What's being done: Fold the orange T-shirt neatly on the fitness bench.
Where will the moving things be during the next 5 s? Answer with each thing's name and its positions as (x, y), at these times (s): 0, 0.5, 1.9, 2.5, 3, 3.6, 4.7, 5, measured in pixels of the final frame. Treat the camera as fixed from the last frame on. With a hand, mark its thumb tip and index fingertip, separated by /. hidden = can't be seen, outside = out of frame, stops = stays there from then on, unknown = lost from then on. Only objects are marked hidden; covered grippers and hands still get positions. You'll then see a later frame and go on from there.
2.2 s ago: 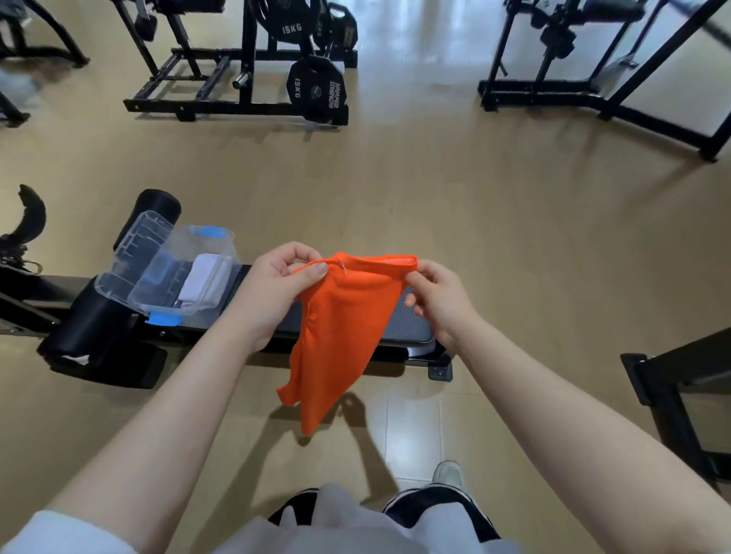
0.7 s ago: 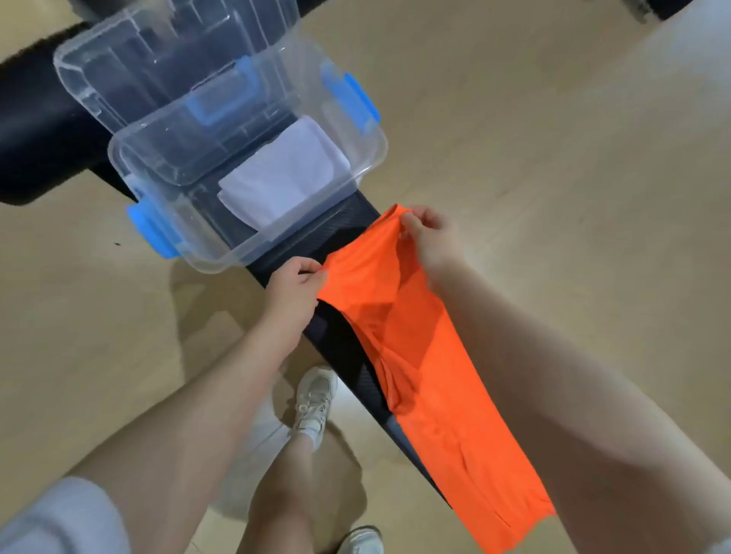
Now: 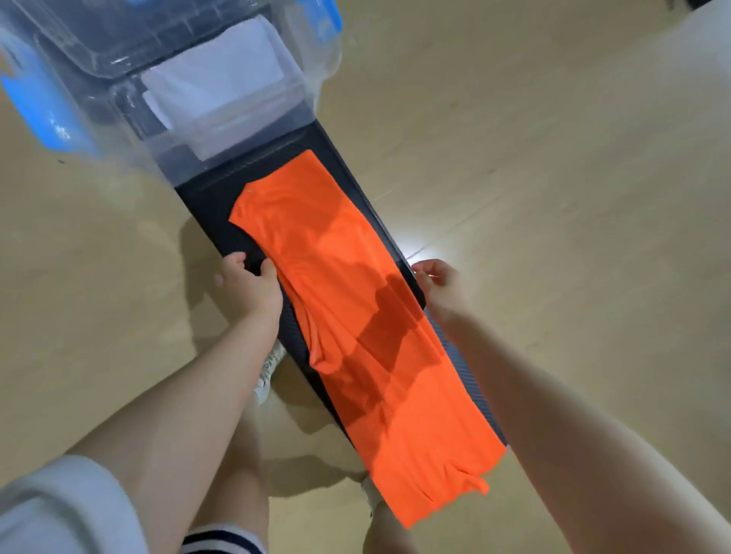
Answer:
orange T-shirt: (365, 337) (377, 354) (392, 381) (393, 392) (404, 409) (409, 408) (476, 525) (438, 467)
left hand: (265, 259)/(242, 254) (385, 460)/(382, 452) (433, 474)/(422, 482) (387, 499)/(385, 496) (408, 511)/(412, 508) (441, 539)/(430, 515) outside (371, 523)/(370, 515)
right hand: (416, 272)/(408, 274) (476, 434)/(464, 427) (474, 452)/(474, 455) (481, 444)/(486, 434) (479, 484)/(488, 488) (487, 498)/(481, 482) (577, 553)/(577, 507) (512, 443)/(519, 449)

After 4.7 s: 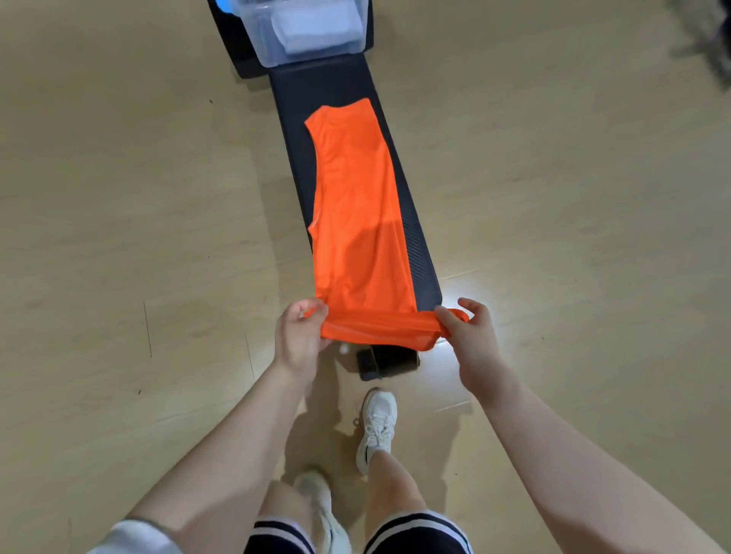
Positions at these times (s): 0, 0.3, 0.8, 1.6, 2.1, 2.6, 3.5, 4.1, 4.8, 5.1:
orange T-shirt: (363, 234) (353, 201) (345, 176) (346, 169) (347, 174) (348, 176) (339, 165) (342, 168) stops
left hand: (325, 305)/(324, 304) (299, 225)/(301, 222) (302, 117)/(306, 133) (298, 110)/(299, 119) (312, 126)/(303, 128) (323, 153)/(316, 145) (286, 135)/(295, 127) (309, 121)/(309, 125) (312, 112)/(306, 122) (305, 139)/(296, 148)
right hand: (438, 307)/(457, 299) (410, 211)/(412, 209) (380, 113)/(369, 116) (375, 110)/(387, 100) (352, 103)/(354, 94) (363, 123)/(360, 118) (354, 110)/(357, 111) (356, 96)/(358, 98) (380, 95)/(381, 90) (390, 159)/(392, 165)

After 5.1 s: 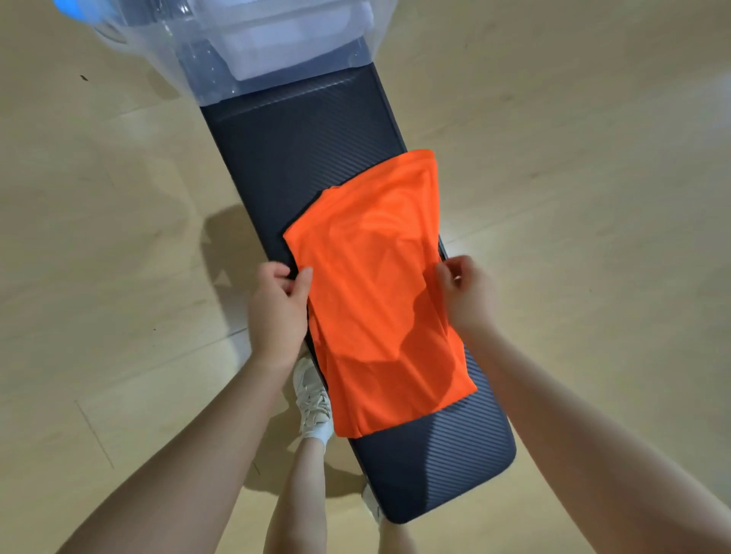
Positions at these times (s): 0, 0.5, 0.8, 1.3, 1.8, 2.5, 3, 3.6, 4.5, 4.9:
orange T-shirt: (379, 295) (381, 299) (394, 314) (393, 322) (391, 319) (374, 300) (385, 314) (441, 441) (382, 309) (355, 232)
left hand: (305, 263)/(288, 268) (365, 384)/(346, 390) (356, 415)/(370, 408) (355, 388)/(353, 406) (327, 251)/(308, 250) (382, 344)/(354, 286) (367, 410)/(320, 400) (384, 518)/(358, 493) (289, 205)/(291, 226) (261, 128)/(267, 111)
right hand: (439, 264)/(439, 268) (449, 355)/(453, 357) (469, 399)/(468, 398) (458, 341)/(458, 340) (439, 234)/(442, 234) (385, 330)/(387, 285) (457, 388)/(472, 360) (517, 467)/(521, 447) (404, 193)/(413, 201) (386, 113)/(376, 112)

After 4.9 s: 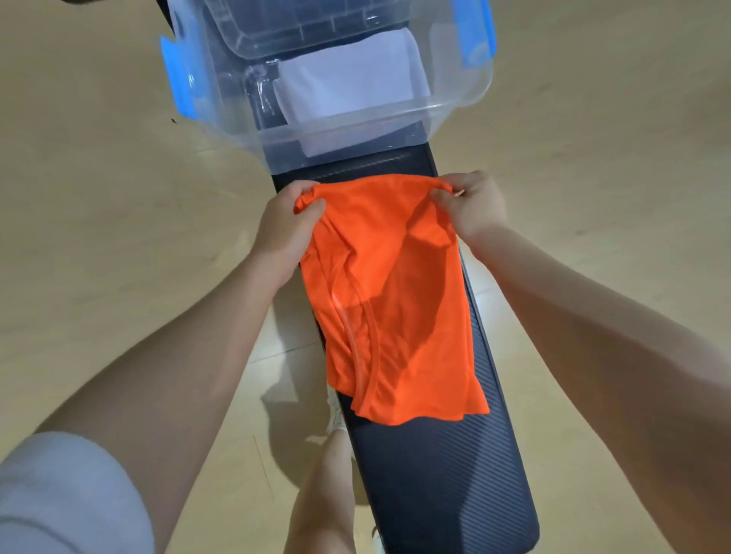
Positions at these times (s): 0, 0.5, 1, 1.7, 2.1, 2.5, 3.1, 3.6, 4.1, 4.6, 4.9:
orange T-shirt: (394, 297) (401, 365) (404, 375) (402, 386) (407, 384) (407, 383) (430, 374) (436, 327) (419, 366) (410, 340) (417, 344)
left hand: (321, 201)/(327, 187) (344, 416)/(364, 411) (354, 352)/(328, 344) (404, 392)/(375, 343) (414, 422)/(370, 329) (419, 393)/(399, 327) (456, 323)/(457, 318) (381, 380)/(395, 346) (374, 374)/(374, 372) (354, 296)/(349, 315) (400, 362)/(398, 319)
right hand: (434, 192)/(424, 188) (481, 391)/(461, 382) (448, 363)/(459, 359) (391, 374)/(399, 331) (442, 356)/(462, 318) (453, 380)/(478, 361) (476, 392)/(486, 390) (485, 378)/(484, 363) (469, 359)/(464, 348) (457, 291)/(457, 293) (451, 315)/(461, 289)

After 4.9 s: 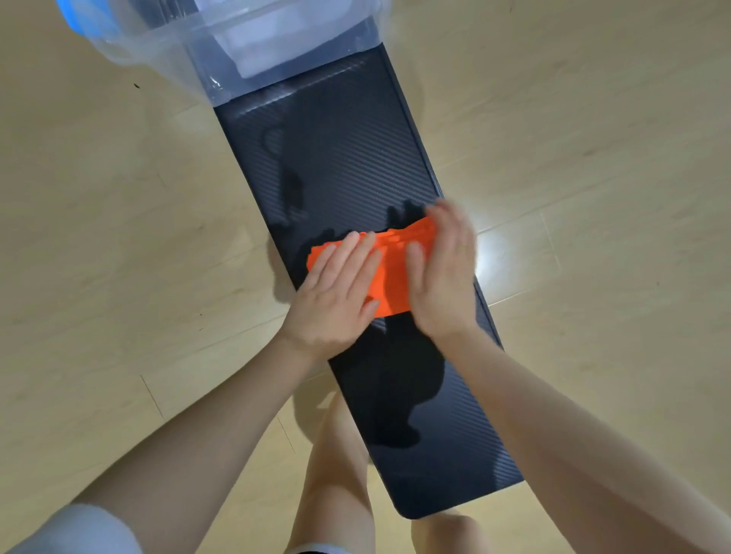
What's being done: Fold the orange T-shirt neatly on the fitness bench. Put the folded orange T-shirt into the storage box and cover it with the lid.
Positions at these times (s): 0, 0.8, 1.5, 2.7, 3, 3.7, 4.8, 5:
orange T-shirt: (385, 272) (407, 305) (434, 417) outside outside (306, 38) stops
left hand: (373, 296)/(367, 251) (378, 301)/(361, 294) (303, 492)/(328, 480) outside outside outside outside outside
right hand: (418, 235)/(430, 207) (439, 314)/(439, 319) outside/(444, 472) outside outside outside outside outside

